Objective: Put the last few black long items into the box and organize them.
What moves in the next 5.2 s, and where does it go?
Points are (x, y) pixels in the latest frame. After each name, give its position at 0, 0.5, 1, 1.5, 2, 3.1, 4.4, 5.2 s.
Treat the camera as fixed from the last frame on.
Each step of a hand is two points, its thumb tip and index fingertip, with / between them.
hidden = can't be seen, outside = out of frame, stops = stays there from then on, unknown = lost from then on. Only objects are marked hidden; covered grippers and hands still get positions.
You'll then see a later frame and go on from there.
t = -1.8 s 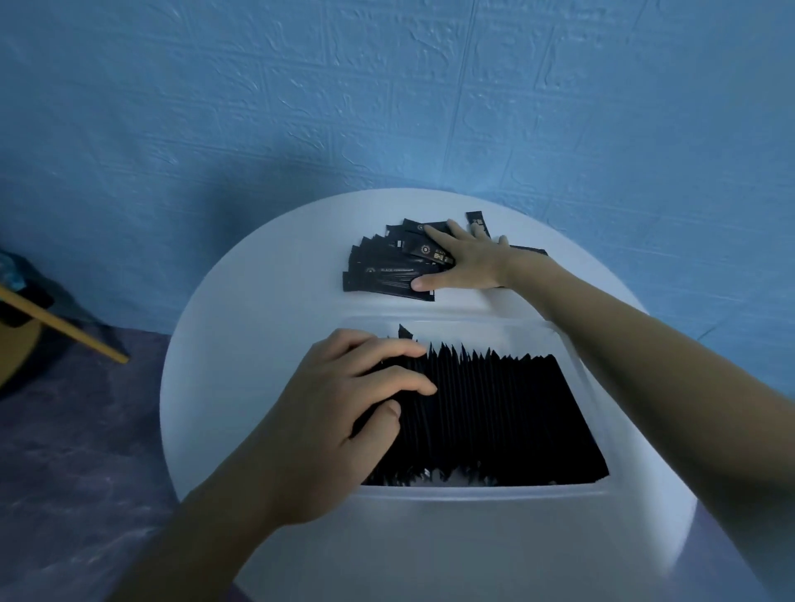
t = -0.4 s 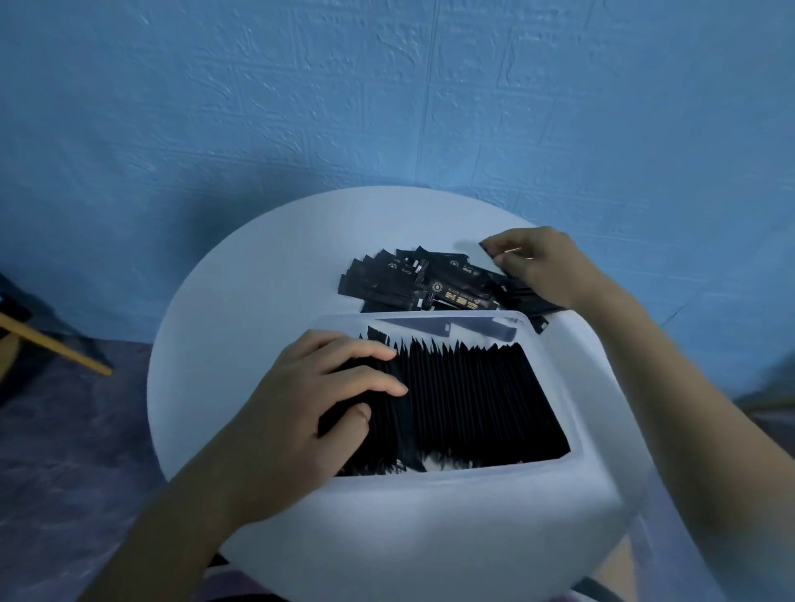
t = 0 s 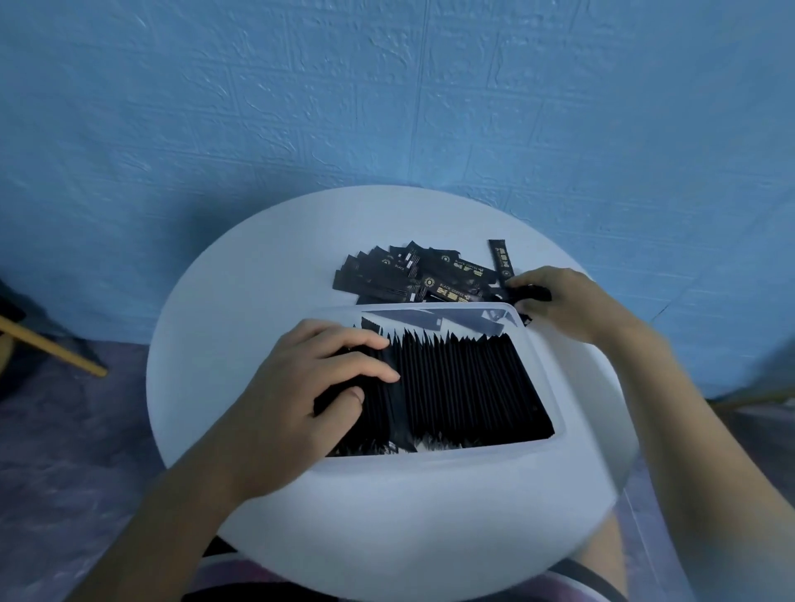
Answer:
black stick sachets: (524, 294) (506, 267) (440, 348) (425, 349) (428, 360) (419, 378) hidden hidden
left hand: (352, 389)/(395, 383) (349, 388)/(394, 381) (360, 390)/(401, 380) (364, 385)/(401, 376) (377, 382)/(408, 376) (391, 375)/(396, 335) (400, 390)/(429, 372) (393, 380)/(416, 384)
right hand: (520, 304)/(507, 284) (517, 268)/(521, 279) (426, 343)/(434, 361) (408, 348)/(420, 367) (408, 360)/(426, 375) (411, 380)/(409, 355) (434, 379)/(418, 375) (510, 298)/(512, 284)

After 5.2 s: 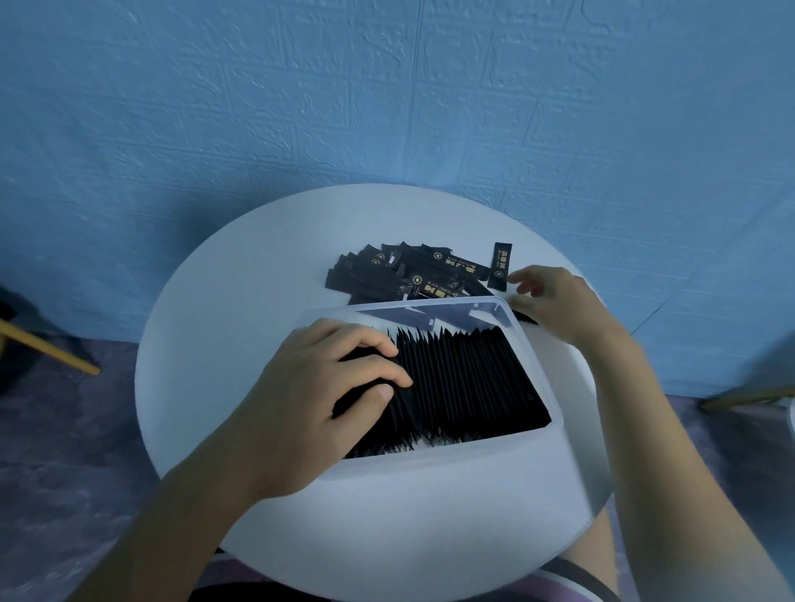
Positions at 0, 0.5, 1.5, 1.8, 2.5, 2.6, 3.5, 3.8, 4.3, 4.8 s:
black stick sachets: (522, 313) (504, 290) (515, 315) (520, 314) (531, 332) (531, 329) (438, 389) (429, 393) (423, 387) (418, 376)
left hand: (383, 380)/(407, 384) (380, 380)/(407, 383) (378, 381)/(407, 383) (378, 380)/(407, 383) (379, 380)/(408, 382) (380, 381)/(409, 383) (381, 383)/(414, 378) (381, 381)/(412, 377) (390, 389)/(418, 384) (392, 393)/(416, 387)
right hand: (503, 298)/(505, 284) (496, 281)/(506, 286) (483, 310)/(494, 295) (491, 314)/(507, 313) (499, 320)/(518, 323) (501, 320)/(518, 315) (417, 344)/(436, 372) (417, 356)/(417, 365) (423, 370)/(417, 349) (419, 367)/(416, 347)

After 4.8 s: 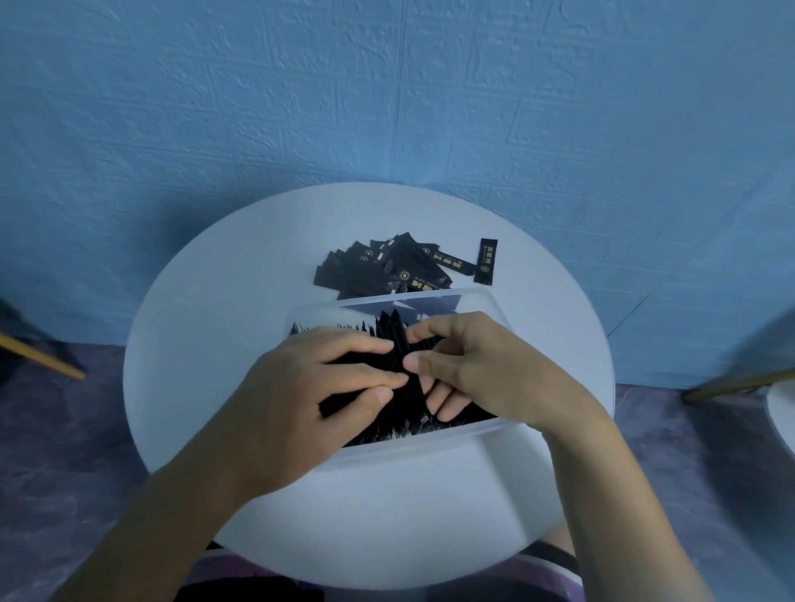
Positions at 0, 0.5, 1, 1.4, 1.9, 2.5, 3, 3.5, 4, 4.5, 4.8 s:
black stick sachets: hidden hidden (425, 281) (423, 280) (444, 220) (411, 353) (416, 358) hidden hidden hidden hidden
black stick sachet with gold print: (486, 261) (486, 261) (486, 261) (486, 261) (486, 261) (486, 261) (486, 261) (486, 261) (486, 261) (460, 249) (448, 256)
left hand: (380, 382)/(403, 376) (404, 394)/(419, 365) (397, 388)/(405, 374) (396, 388)/(404, 376) (395, 387)/(403, 374) (388, 381)/(405, 371) (385, 383)/(409, 364) (403, 374)/(421, 369) (396, 370)/(416, 373) stops
right hand: (406, 358)/(403, 340) (422, 335)/(407, 354) (450, 256)/(450, 251) (418, 286)/(417, 258) (442, 225)/(448, 218) (408, 343)/(402, 328) (404, 352)/(390, 304) (430, 317)/(405, 301) (482, 260)/(497, 267) (469, 250)/(470, 254) (457, 259)/(460, 263)

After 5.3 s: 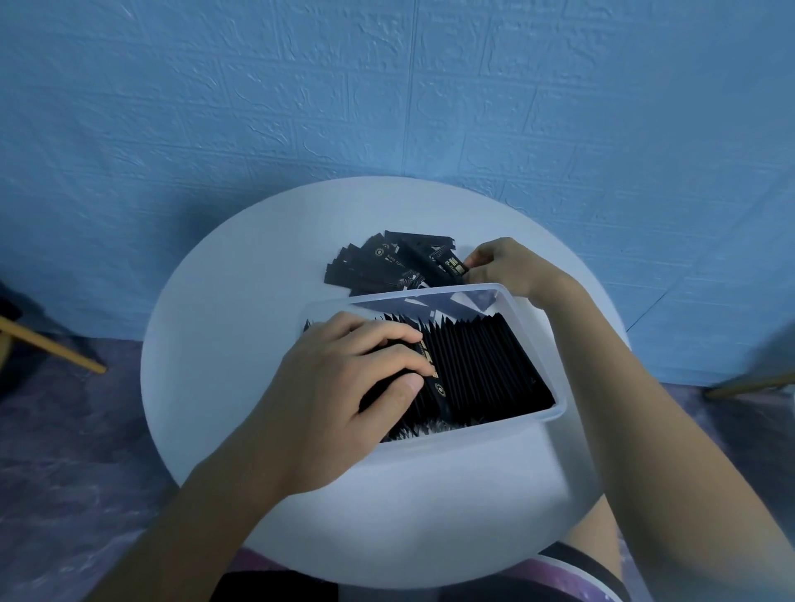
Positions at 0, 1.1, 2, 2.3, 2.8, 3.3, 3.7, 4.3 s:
black stick sachet with gold print: (456, 267) (432, 338) (435, 350) (436, 353) hidden hidden hidden hidden
pile of black stick sachets: (389, 263) (389, 263) (389, 263) (389, 263) (389, 263) (384, 265) (406, 265) (429, 264)
left hand: (412, 368)/(429, 373) (407, 372)/(433, 367) (410, 376)/(437, 360) (414, 380)/(442, 358) (397, 388)/(425, 378) (396, 385)/(424, 381) (396, 386)/(424, 381) (401, 377)/(428, 374)
right hand: (468, 278)/(467, 276) (433, 336)/(475, 374) (429, 342)/(412, 296) (431, 348)/(415, 313) (421, 341)/(401, 317) (374, 299)/(371, 231) (413, 293)/(405, 248) (489, 280)/(494, 257)

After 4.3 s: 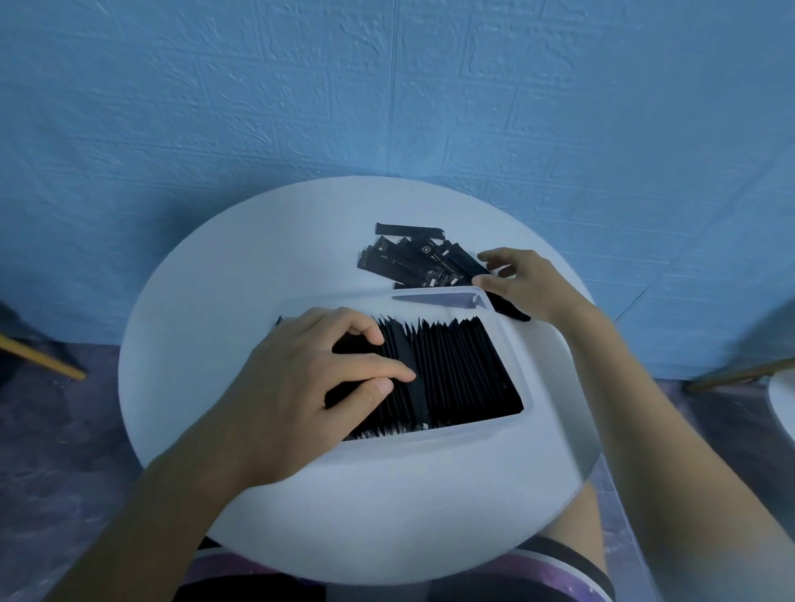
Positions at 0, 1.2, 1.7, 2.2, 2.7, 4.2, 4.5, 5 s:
black stick sachets: (484, 279) (478, 256) (431, 338) (426, 340) (422, 349) hidden hidden hidden
black stick sachets: hidden (512, 320) (512, 320) hidden hidden (508, 303) (471, 263) (459, 267)
left hand: (382, 375)/(410, 371) (391, 363)/(418, 361) (392, 365)/(418, 360) (391, 369)/(420, 353) (391, 373)/(419, 359) (412, 368)/(427, 362) stops
right hand: (473, 278)/(477, 255) (485, 251)/(483, 264) (441, 345)/(429, 328) (418, 324)/(414, 305) (414, 342)/(404, 310) (502, 307)/(504, 308) (466, 270)/(473, 273) (455, 279)/(462, 275)

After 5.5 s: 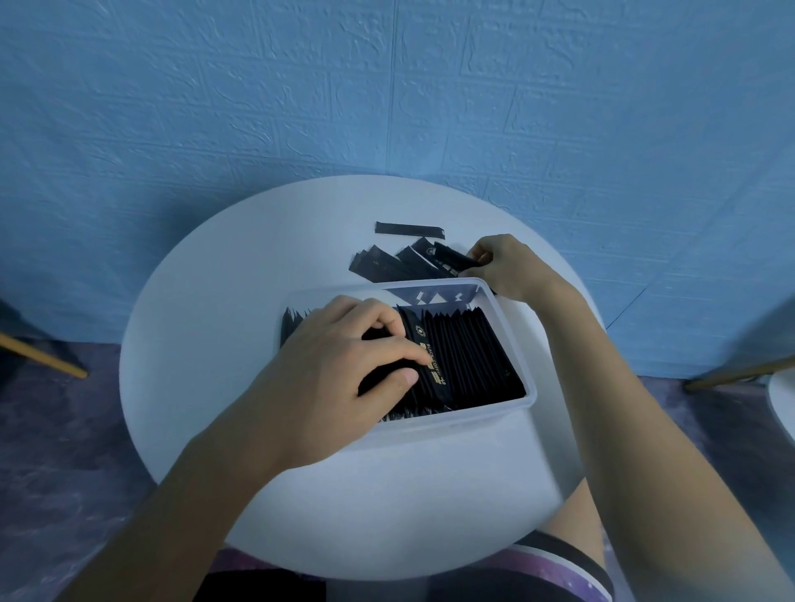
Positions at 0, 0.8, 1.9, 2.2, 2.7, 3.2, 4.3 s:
black stick sachets: (461, 261) (453, 264) (439, 331) (432, 334) (432, 340) (430, 344) (434, 349)
left hand: (410, 366)/(427, 360) (410, 364)/(427, 358) (411, 367)/(431, 355) (412, 366)/(433, 344) (410, 364)/(432, 345) (377, 352)/(425, 341) (383, 352)/(427, 352)
right hand: (461, 276)/(469, 272) (457, 277)/(466, 271) (435, 331)/(455, 352) (440, 331)/(451, 350) (439, 330)/(461, 361) (433, 344)/(410, 292) (443, 329)/(419, 303)

